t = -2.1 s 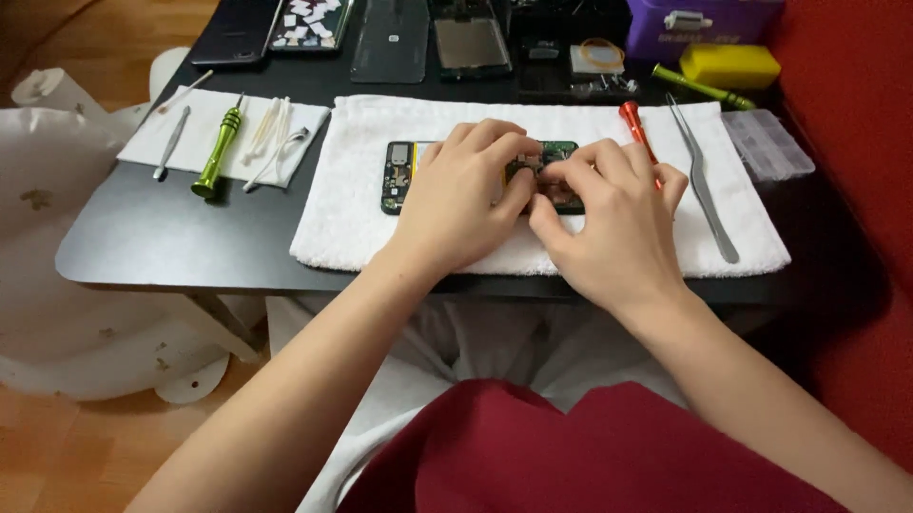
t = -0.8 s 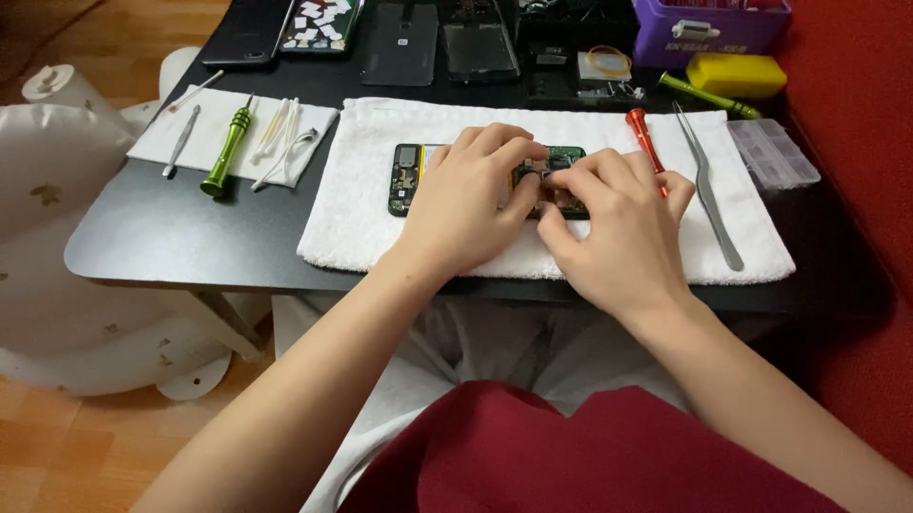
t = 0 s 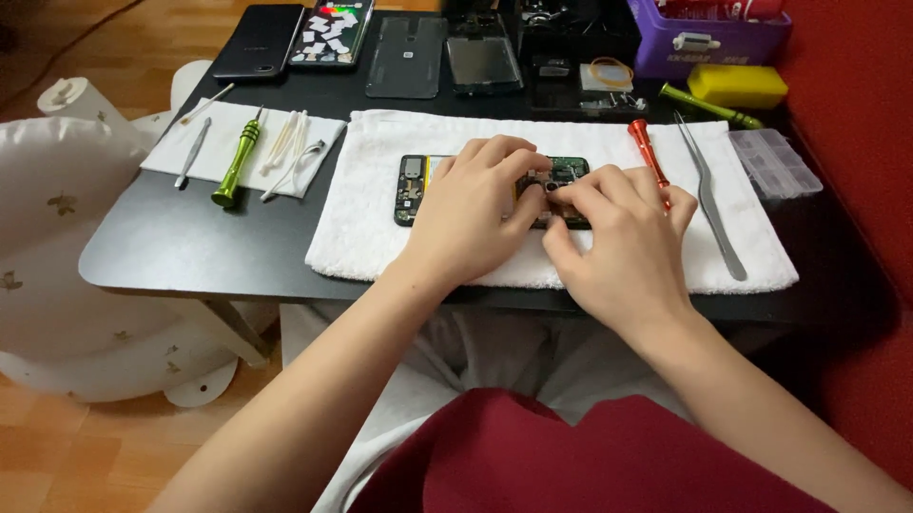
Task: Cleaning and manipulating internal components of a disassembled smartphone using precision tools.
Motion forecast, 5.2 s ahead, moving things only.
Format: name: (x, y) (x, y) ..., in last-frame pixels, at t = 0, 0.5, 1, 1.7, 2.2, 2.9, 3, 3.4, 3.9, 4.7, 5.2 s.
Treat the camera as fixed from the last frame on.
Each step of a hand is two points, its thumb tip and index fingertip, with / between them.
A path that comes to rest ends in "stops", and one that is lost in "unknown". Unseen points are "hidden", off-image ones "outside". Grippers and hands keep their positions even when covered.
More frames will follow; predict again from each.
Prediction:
bent cotton swab with a blackened tip: (290, 170) (290, 170) (290, 170) (290, 170) (290, 170) (290, 170) (290, 170) (290, 170) (295, 167) (466, 160) (602, 154)
bent cotton swab with a blackened tip: (295, 167) (295, 167) (295, 167) (295, 167) (295, 167) (295, 167) (295, 167) (295, 167) (359, 140) (458, 97) (387, 113)
left hand: (533, 191)/(546, 172) (533, 192)/(546, 175) (517, 190)/(544, 187) (536, 195)/(550, 204) (536, 194)/(551, 182) (529, 185)/(537, 195) (530, 188)/(543, 181) (511, 197)/(532, 184) (258, 192)/(270, 174) (418, 124)/(421, 83) (545, 174)/(553, 137)
right hand: (558, 219)/(553, 207) (553, 221)/(554, 210) (558, 216)/(554, 206) (575, 215)/(565, 204) (563, 213)/(567, 189) (656, 157)/(658, 136) (630, 164)/(619, 142) (580, 178)/(563, 159) (587, 181)/(567, 180) (577, 175)/(556, 169) (554, 136)/(552, 172)

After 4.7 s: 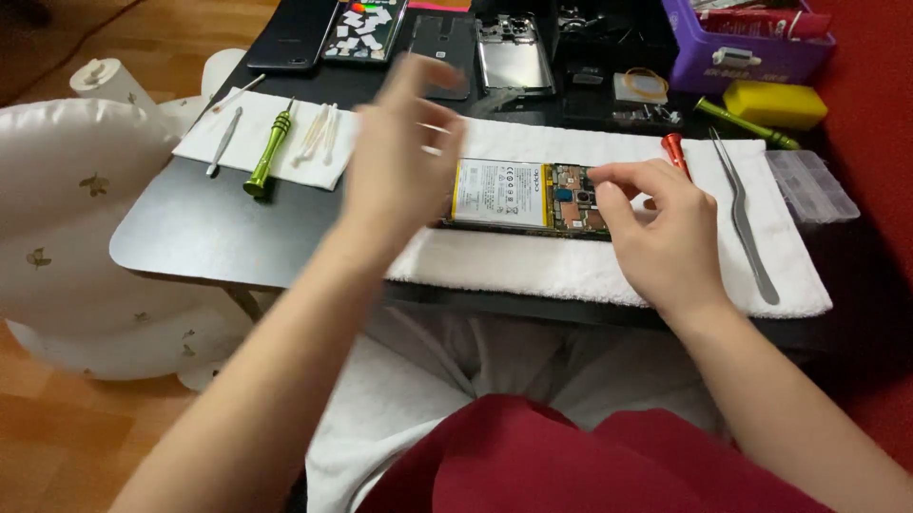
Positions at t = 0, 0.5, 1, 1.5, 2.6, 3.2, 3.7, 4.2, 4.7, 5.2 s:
bent cotton swab with a blackened tip: (498, 167) (638, 169) (623, 167) (623, 160) (622, 143) (620, 162) (622, 157) (634, 164) (624, 164) (621, 164)
bent cotton swab with a blackened tip: (492, 103) (421, 114) stops
left hand: (451, 128)/(458, 87) (577, 186)/(588, 149) (561, 189)/(581, 153) (566, 196)/(583, 159) (565, 197)/(582, 155) (558, 196)/(578, 147) (528, 185)/(549, 137) (552, 188)/(550, 159) (554, 191)/(551, 164) (557, 188)/(550, 170)
right hand: (609, 188)/(587, 181) (588, 148)/(582, 183) (587, 163)/(591, 178) (577, 174)/(595, 177) (593, 171)/(594, 175) (600, 176)/(591, 178) (601, 169)/(594, 178) (616, 178)/(608, 179) (603, 178)/(598, 184) (598, 183)/(595, 191)

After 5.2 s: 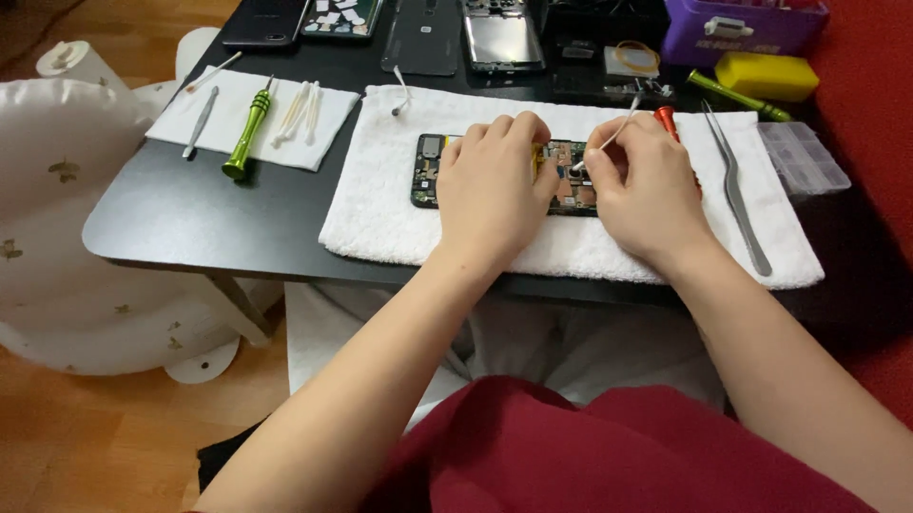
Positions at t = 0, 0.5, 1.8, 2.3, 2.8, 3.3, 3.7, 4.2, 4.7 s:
bent cotton swab with a blackened tip: (612, 137) (616, 139) (616, 139) (617, 139) (636, 137) (631, 139) stops
right hand: (589, 157)/(586, 166) (597, 153)/(591, 162) (597, 155)/(591, 161) (593, 158)/(586, 168) (617, 149)/(610, 155) (611, 156)/(606, 164) stops

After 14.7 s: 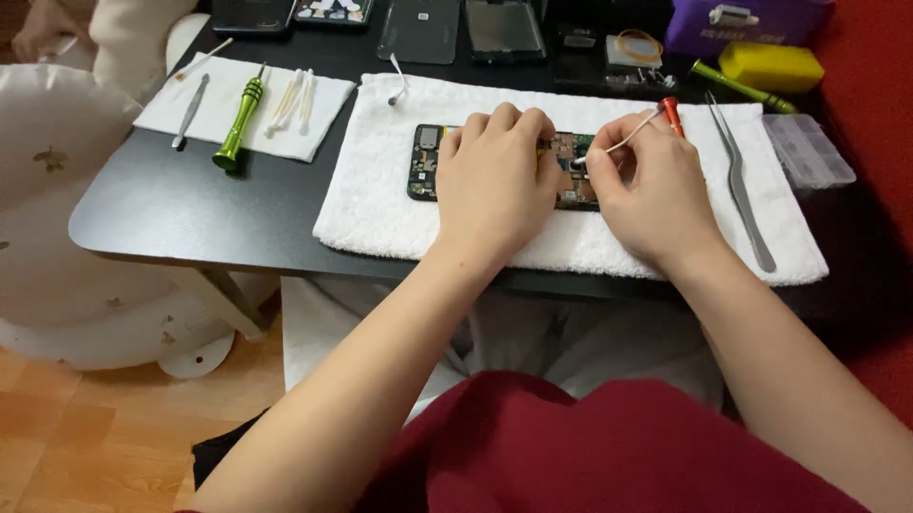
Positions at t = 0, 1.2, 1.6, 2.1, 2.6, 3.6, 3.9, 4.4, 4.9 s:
bent cotton swab with a blackened tip: (623, 141) (588, 89) (587, 98) (357, 67) (347, 98) (322, 106) stops
left hand: (540, 160)/(544, 143) (558, 128)/(559, 137) (552, 124)/(553, 142) (347, 116)/(341, 123) (319, 133)/(325, 126) (300, 140)/(304, 131) (298, 128)/(293, 112) (508, 169)/(554, 149) (550, 171)/(560, 177)
right hand: (592, 157)/(594, 161) (583, 150)/(587, 154) (590, 154)/(590, 156) (594, 154)/(594, 157) (591, 154)/(591, 158) (668, 173)/(625, 134) (668, 166)/(613, 159) (667, 177)/(609, 156) (654, 176)/(605, 164)

